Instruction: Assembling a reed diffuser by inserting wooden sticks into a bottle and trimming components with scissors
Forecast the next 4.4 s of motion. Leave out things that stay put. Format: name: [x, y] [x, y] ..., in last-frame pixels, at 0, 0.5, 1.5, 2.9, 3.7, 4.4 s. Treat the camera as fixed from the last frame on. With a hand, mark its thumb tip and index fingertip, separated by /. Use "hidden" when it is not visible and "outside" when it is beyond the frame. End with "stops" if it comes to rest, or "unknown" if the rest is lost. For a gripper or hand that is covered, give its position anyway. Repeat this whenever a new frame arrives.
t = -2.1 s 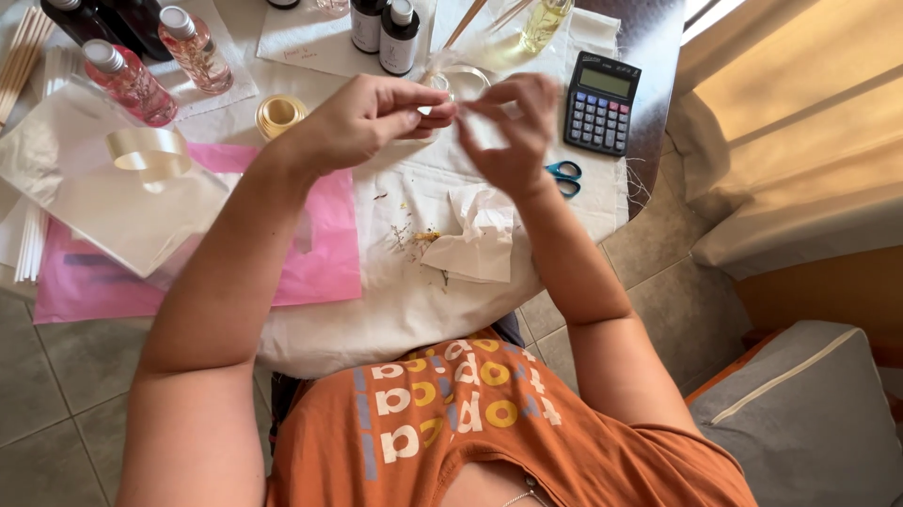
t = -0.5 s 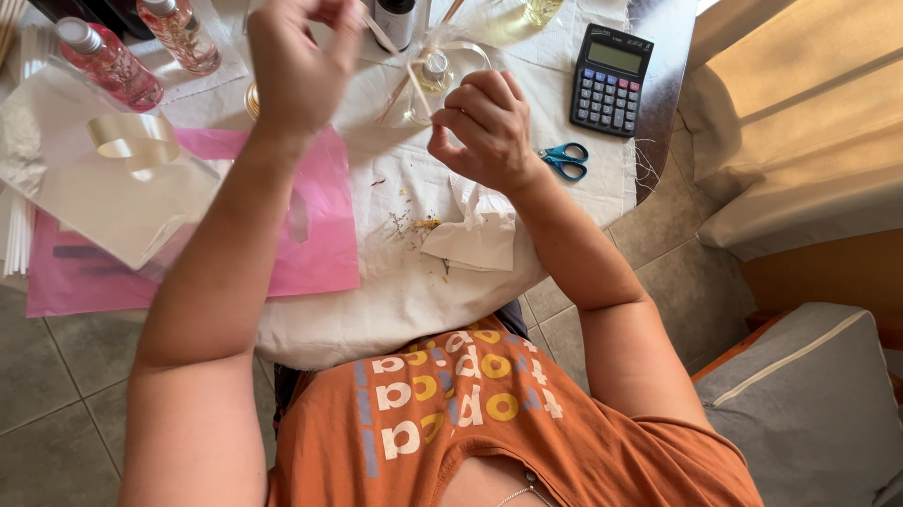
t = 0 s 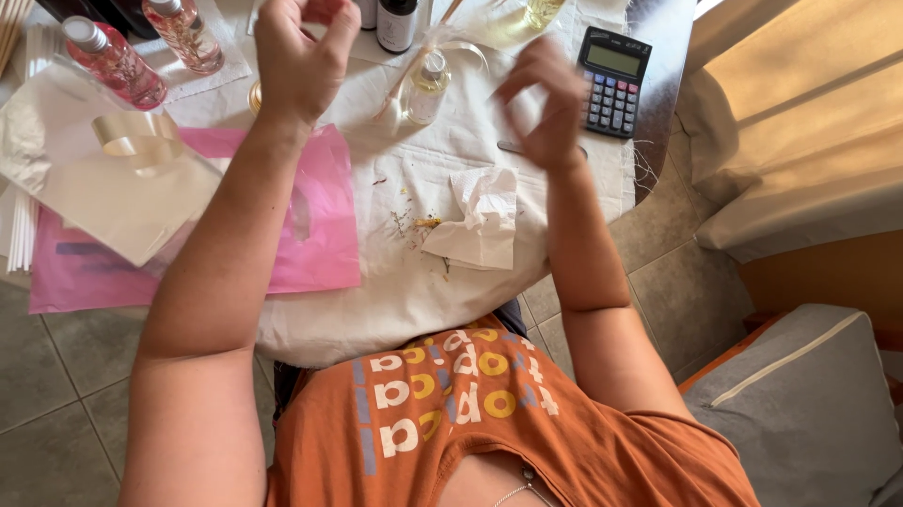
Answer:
teal-handled scissors: [528, 151] [566, 161] [571, 114] [498, 77] [571, 81] [508, 68]
thin cream ribbon: [430, 48] [430, 48] [454, 56] [459, 55] [455, 63] [462, 55]
left hand: [353, 4]/[353, 7] [437, 87]/[438, 95] [447, 74]/[412, 54] [453, 74]/[448, 46] [449, 54]/[447, 46] [462, 60]/[452, 50]
right hand: [507, 90]/[500, 108] [562, 182]/[568, 160] [550, 120]/[548, 101] [457, 63]/[490, 99] [544, 91]/[558, 134] [470, 56]/[505, 98]

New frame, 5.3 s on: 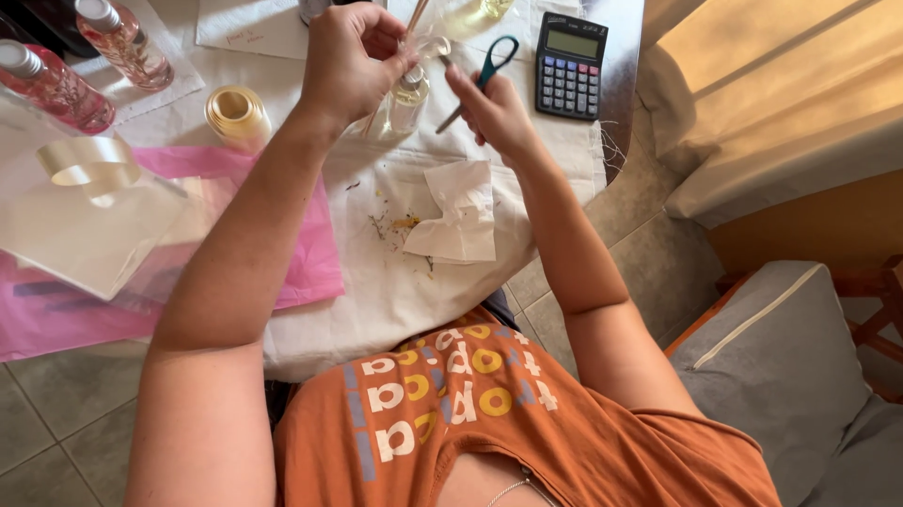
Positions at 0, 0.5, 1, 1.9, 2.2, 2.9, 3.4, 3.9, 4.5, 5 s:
teal-handled scissors: [480, 82] [503, 65] [475, 101] [422, 80] [417, 70] [469, 85] [440, 125] [440, 91] [450, 93] [443, 77]
thin cream ribbon: [429, 48] [426, 48] [424, 47] [409, 64] [403, 69] [420, 49] [426, 44] [424, 44] [426, 47] [411, 80]
right hand: [447, 75]/[464, 114] [498, 78]/[523, 111] [457, 102]/[472, 103] [384, 110]/[454, 60] [385, 89]/[449, 60] [420, 131]/[480, 82] [428, 171]/[478, 153] [401, 114]/[463, 85] [397, 119]/[466, 89] [406, 95]/[448, 72]

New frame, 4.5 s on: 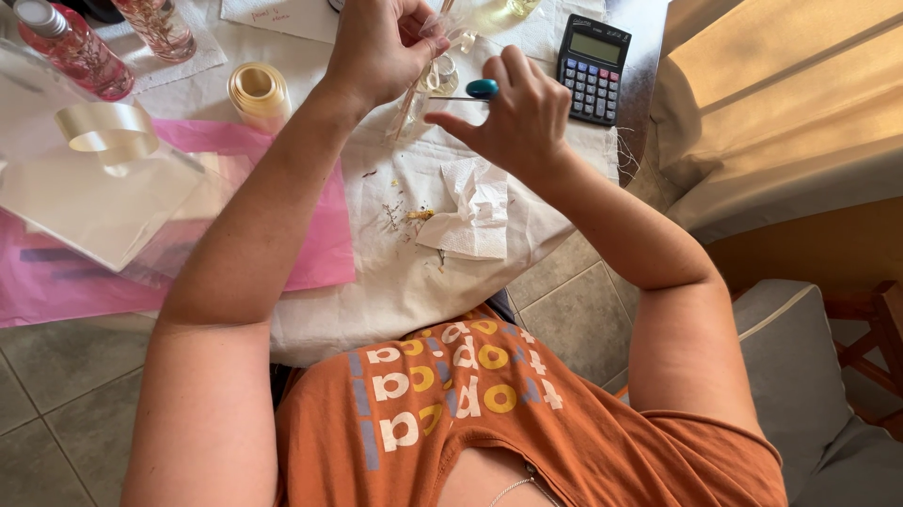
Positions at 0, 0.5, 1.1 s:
teal-handled scissors: [474, 93] [465, 76] [469, 84]
thin cream ribbon: [451, 45] [433, 76] [432, 73]
right hand: [420, 115]/[490, 90] [428, 91]/[471, 71] [414, 113]/[474, 77]

